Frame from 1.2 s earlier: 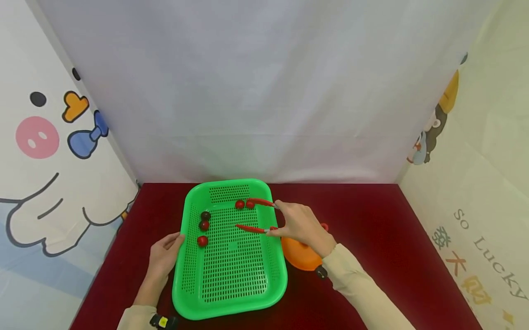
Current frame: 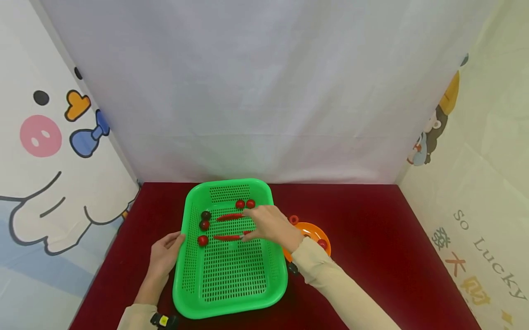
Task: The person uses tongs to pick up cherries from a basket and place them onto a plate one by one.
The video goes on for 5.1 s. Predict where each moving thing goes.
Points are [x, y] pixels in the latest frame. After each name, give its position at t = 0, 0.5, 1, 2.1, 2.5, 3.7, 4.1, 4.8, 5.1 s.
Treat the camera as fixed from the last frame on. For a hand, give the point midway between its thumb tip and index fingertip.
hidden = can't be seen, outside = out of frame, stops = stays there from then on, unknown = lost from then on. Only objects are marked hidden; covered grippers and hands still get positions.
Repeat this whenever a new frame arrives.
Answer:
red kitchen tongs: [250, 225] [239, 228] [234, 230] [235, 232] [243, 233] [267, 233] [277, 235] [294, 239] [298, 242]
red cherry: [203, 241] [203, 241] [203, 241] [207, 240] [211, 237] [230, 230] [239, 228] [256, 223] [261, 225]
right hand: [241, 227] [234, 233] [229, 233] [231, 236] [234, 234] [256, 232] [265, 233] [283, 236] [287, 240]

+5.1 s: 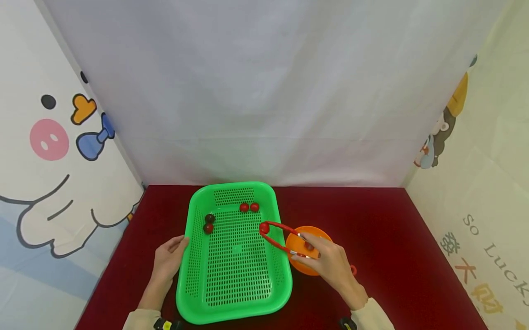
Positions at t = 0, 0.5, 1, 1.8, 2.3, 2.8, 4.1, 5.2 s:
red kitchen tongs: [303, 247] [314, 251] [326, 258] [340, 274] [346, 281] [347, 279] [349, 276] [340, 251]
red cherry: [264, 228] [276, 227] [290, 232] [302, 248] [307, 258] [310, 261] stops
right hand: [291, 244] [303, 246] [314, 251] [327, 267] [328, 273] [329, 269] [330, 267] [324, 245]

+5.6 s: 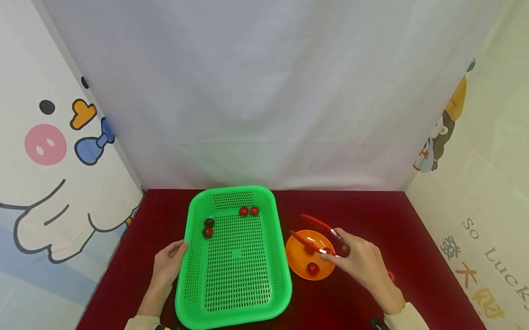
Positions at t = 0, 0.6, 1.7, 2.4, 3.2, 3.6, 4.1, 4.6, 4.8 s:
red kitchen tongs: [335, 247] [326, 236] [302, 218] [291, 213] [279, 211] [275, 212] [271, 212] stops
right hand: [320, 241] [312, 231] [289, 215] [278, 213] [268, 211] [266, 214] stops

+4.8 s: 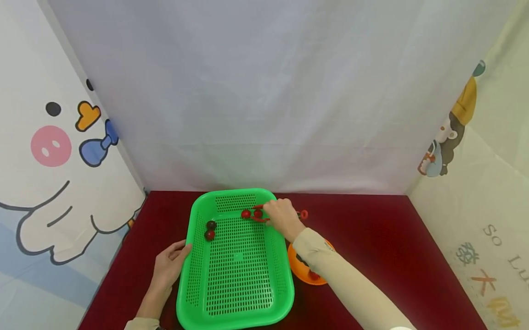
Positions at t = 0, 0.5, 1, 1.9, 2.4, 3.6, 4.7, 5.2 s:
red kitchen tongs: [273, 214] [271, 214] [273, 215] [280, 217] [286, 222] [308, 235] [332, 264] [334, 276]
red cherry: [258, 214] [258, 214] [257, 213] [254, 209] [257, 209] [276, 217] [299, 240] [300, 256]
right hand: [266, 219] [265, 219] [267, 220] [267, 215] [273, 219] [297, 231] [319, 257] [319, 267]

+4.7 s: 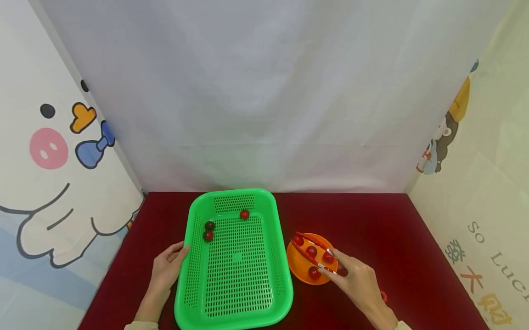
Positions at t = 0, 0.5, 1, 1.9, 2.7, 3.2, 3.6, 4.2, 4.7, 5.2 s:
red kitchen tongs: [332, 264] [334, 276] [336, 279] [337, 271] [326, 240] [313, 230] [303, 224] [288, 217] [280, 215] [274, 213]
red cherry: [298, 240] [299, 256] [299, 259] [306, 259] stops
right hand: [318, 256] [319, 267] [318, 270] [320, 263] [311, 236] [298, 225] [289, 220] [275, 216] [268, 214] [262, 213]

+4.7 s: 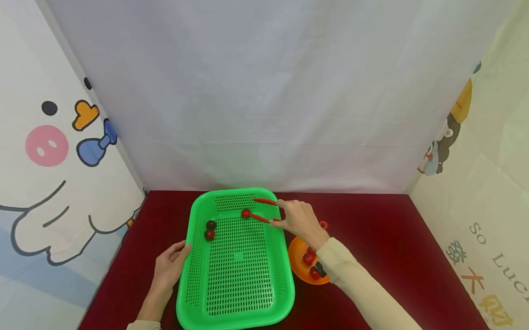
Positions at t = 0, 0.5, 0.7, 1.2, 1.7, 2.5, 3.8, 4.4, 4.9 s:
red kitchen tongs: [282, 214] [276, 213] [274, 212] [269, 214] [267, 215] [271, 214] [285, 219] [295, 226] [309, 233]
red cherry: [246, 214] [246, 214] [246, 214] [246, 214] [246, 214] [247, 212] [253, 208] [260, 211] [272, 214]
right hand: [270, 214] [263, 212] [262, 212] [259, 215] [259, 219] [261, 216] [273, 217] [284, 224] [296, 229]

